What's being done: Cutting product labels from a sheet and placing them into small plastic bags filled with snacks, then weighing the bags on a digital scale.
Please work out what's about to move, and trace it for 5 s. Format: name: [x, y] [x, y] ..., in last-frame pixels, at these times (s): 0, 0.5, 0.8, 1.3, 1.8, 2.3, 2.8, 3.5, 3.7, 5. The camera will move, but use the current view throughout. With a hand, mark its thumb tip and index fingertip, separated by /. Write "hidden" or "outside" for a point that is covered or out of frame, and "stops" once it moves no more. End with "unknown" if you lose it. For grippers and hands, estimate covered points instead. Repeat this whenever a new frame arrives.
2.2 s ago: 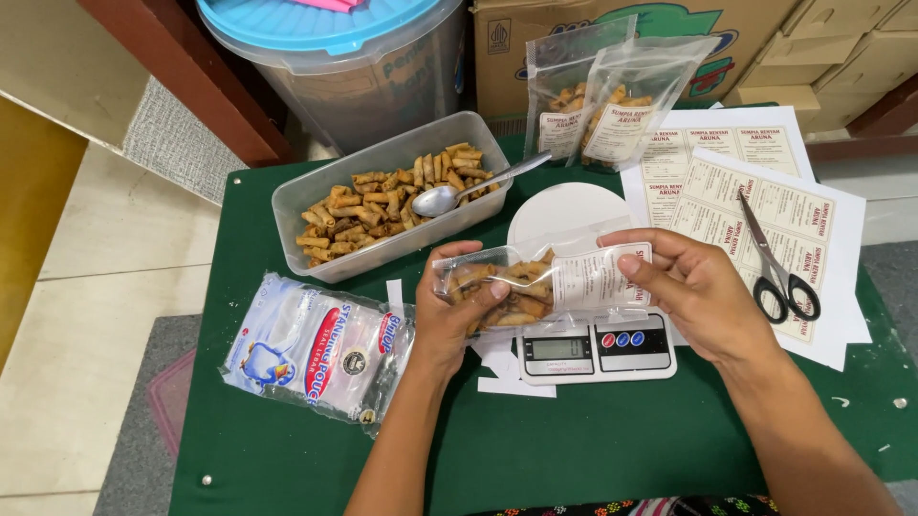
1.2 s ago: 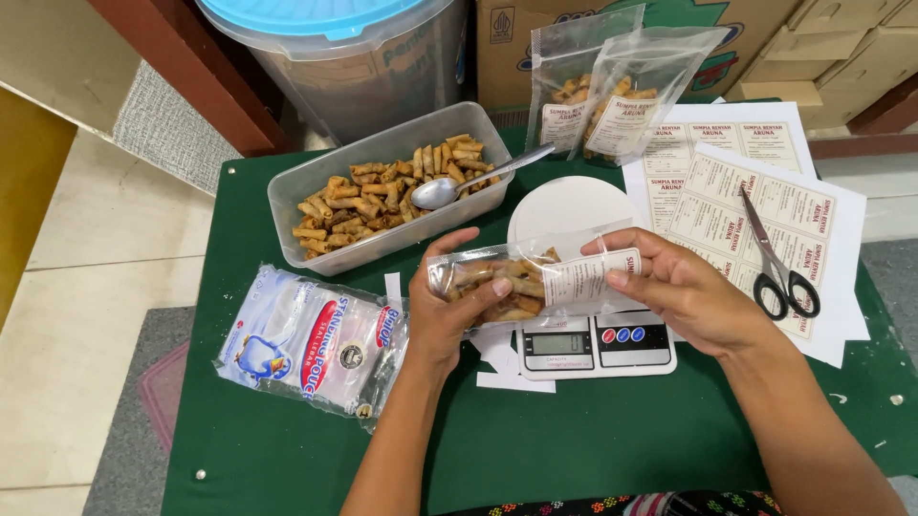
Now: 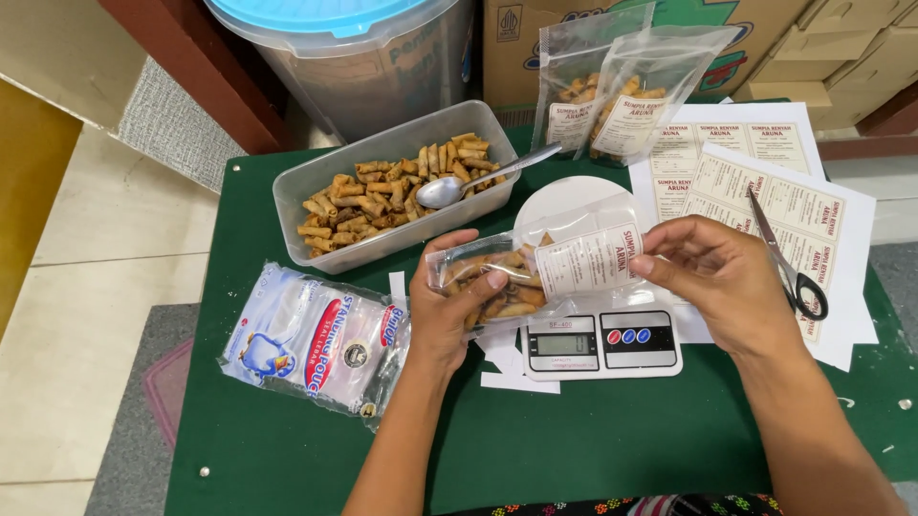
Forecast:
clear snack pouch with label: [536, 268] [535, 268] [532, 266] [536, 274] [544, 284] [544, 291] [545, 290] stops
left hand: [502, 281]/[473, 238] [504, 274]/[471, 242] [496, 273]/[468, 241] [505, 282]/[474, 242] [512, 286]/[485, 247] [509, 294]/[483, 244] [521, 311]/[477, 235] [500, 276]/[481, 244] [482, 260]/[477, 247] [491, 263]/[486, 256]
right hand: [635, 269]/[643, 250] [625, 256]/[636, 253] [648, 270]/[639, 245] [659, 264]/[623, 267] [671, 276]/[632, 278] [665, 292]/[617, 304] [650, 292]/[597, 305] [647, 275]/[598, 283] [651, 274]/[612, 293] [646, 262]/[593, 297]

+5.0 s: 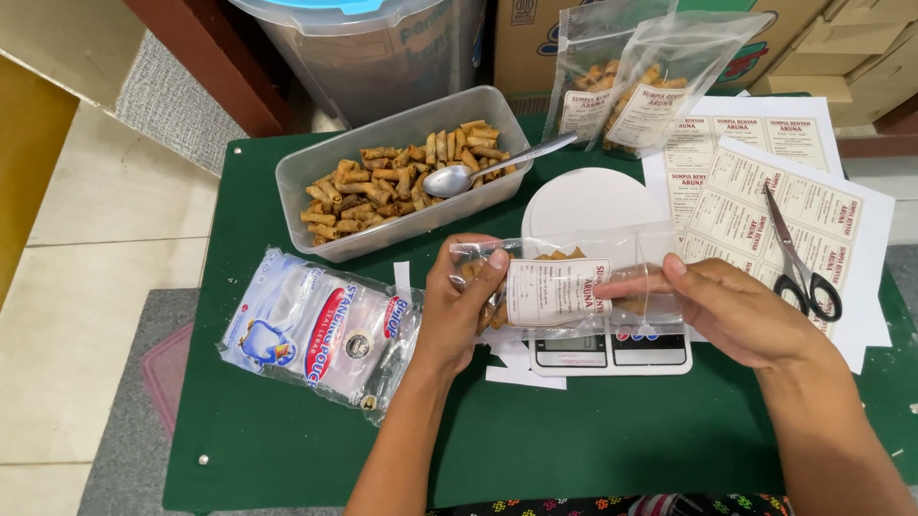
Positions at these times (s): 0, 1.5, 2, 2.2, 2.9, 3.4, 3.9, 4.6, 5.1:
clear snack pouch with label: [562, 282] [574, 278] [575, 274] [576, 275] [577, 273] [576, 273] [572, 273] [578, 265] [581, 275]
left hand: [502, 257]/[496, 250] [499, 257]/[501, 239] [492, 259]/[505, 236] [493, 257]/[507, 230] [490, 256]/[504, 228] [486, 254]/[501, 227] [484, 252]/[496, 223] [545, 306]/[486, 204] [547, 308]/[493, 206]
right hand: [663, 260]/[605, 295] [685, 245]/[608, 290] [682, 243]/[611, 278] [677, 254]/[597, 288] [678, 256]/[609, 282] [676, 251]/[603, 275] [670, 258]/[594, 275] [665, 270]/[614, 269] [657, 285]/[602, 296]

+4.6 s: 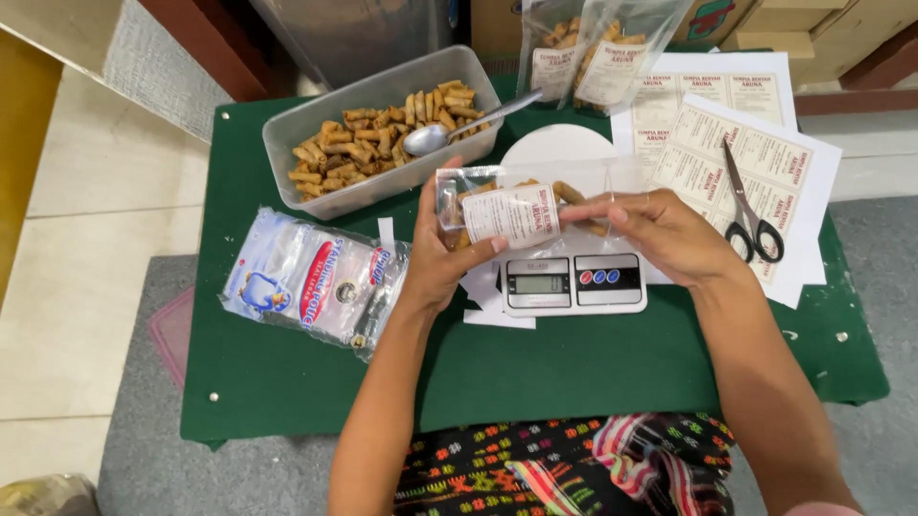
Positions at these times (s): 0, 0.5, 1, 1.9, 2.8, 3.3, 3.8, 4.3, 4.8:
clear snack pouch with label: [536, 209] [537, 218] [530, 199] [547, 217] [548, 256] [532, 262] [544, 272] [544, 272] [533, 251]
left hand: [506, 246]/[455, 159] [508, 247]/[461, 160] [488, 224]/[462, 196] [541, 243]/[524, 207] [538, 236]/[505, 202] [501, 211]/[507, 225] [515, 212]/[515, 218] [492, 194]/[513, 206] [504, 202]/[510, 199]
right hand: [610, 210]/[570, 213] [600, 221]/[558, 236] [615, 220]/[589, 200] [562, 201]/[574, 157] [558, 198]/[551, 197] [564, 188]/[549, 197] [540, 206]/[543, 216] [551, 186]/[546, 210] [569, 187]/[580, 151]

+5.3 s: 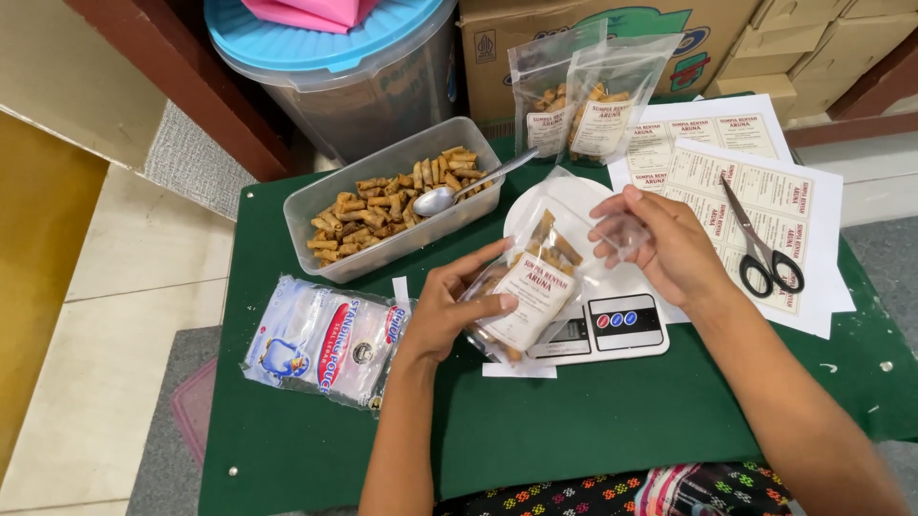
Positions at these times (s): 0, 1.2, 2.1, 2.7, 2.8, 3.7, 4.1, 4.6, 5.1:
clear snack pouch with label: [542, 269] [517, 254] [531, 281] [521, 270] [520, 270] [536, 270] [533, 274] stops
left hand: [518, 305]/[508, 241] [440, 237]/[453, 243] [469, 245]/[452, 234] [501, 265]/[447, 223] [491, 258]/[449, 225] [435, 243]/[476, 252] [435, 244]/[479, 250] stops
right hand: [629, 193]/[598, 212] [609, 228]/[577, 235] [577, 272]/[566, 258] [591, 248]/[621, 249] [592, 249]/[595, 239] [593, 261]/[573, 263] [588, 271]/[554, 282] [583, 276]/[552, 287] [594, 278]/[558, 279]

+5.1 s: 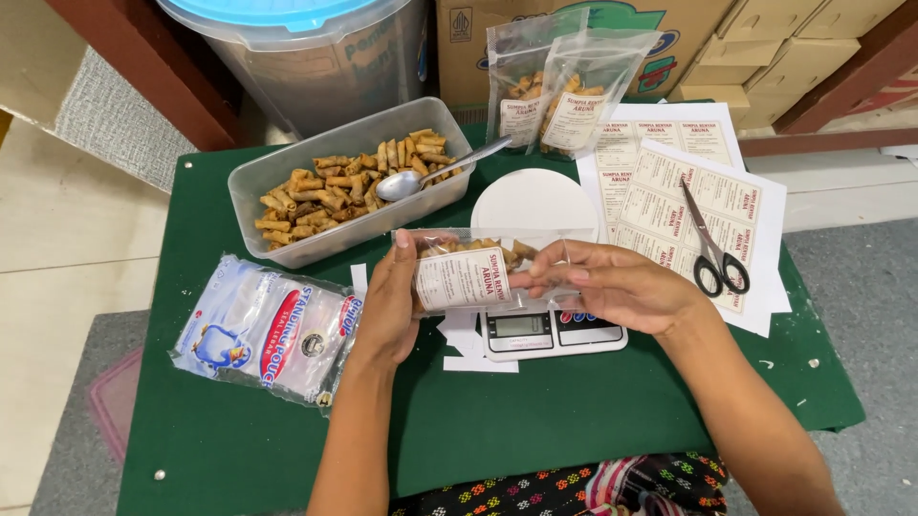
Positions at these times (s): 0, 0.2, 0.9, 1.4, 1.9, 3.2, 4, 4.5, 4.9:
clear snack pouch with label: [499, 269] [500, 271] [500, 267] [492, 220] [528, 236] [515, 281] [497, 280] [538, 217] [545, 221]
left hand: [397, 232]/[450, 234] [397, 230]/[452, 233] [401, 231]/[453, 232] [446, 258]/[427, 232] [481, 267]/[459, 241] [507, 219]/[501, 231] [461, 204]/[475, 227] [538, 305]/[514, 252] [534, 299]/[539, 294]
right hand: [569, 274]/[530, 273] [565, 293]/[518, 269] [569, 268]/[526, 254] [616, 212]/[647, 178] [599, 192]/[564, 185] [526, 210]/[523, 218] [523, 203]/[510, 218] [586, 165]/[567, 184] [583, 161]/[563, 186]

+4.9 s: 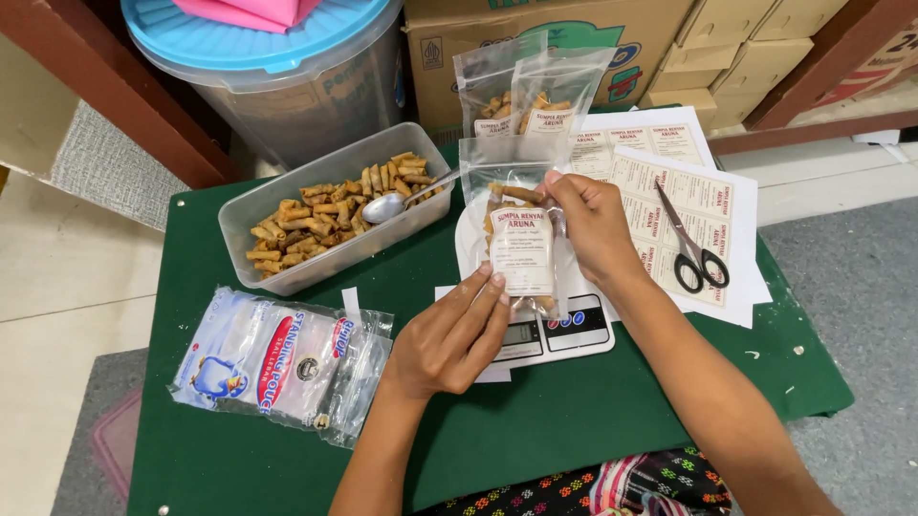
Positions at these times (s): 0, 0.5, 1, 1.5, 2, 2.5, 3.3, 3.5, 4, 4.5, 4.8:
clear snack pouch with label: [516, 232] [516, 213] [447, 179] [404, 200] [385, 235] [389, 228] [492, 266] [497, 277] [512, 291] [509, 277] [493, 261]
left hand: [508, 307]/[513, 302] [482, 289]/[463, 250] [420, 274]/[415, 243] [451, 310]/[385, 241] [435, 276]/[377, 241] [452, 276]/[355, 227] [499, 298]/[476, 263] [505, 308]/[469, 267] [505, 312]/[468, 294] [493, 298]/[456, 288] [480, 286]/[444, 280]
right hand: [550, 173]/[534, 197] [564, 166]/[546, 187] [477, 298]/[514, 169] [490, 267]/[479, 242] [478, 261]/[479, 244] [472, 279]/[483, 231] [490, 256]/[492, 229] [506, 226]/[520, 196] [528, 208]/[528, 230] [545, 188]/[532, 195] [531, 198]/[529, 216]

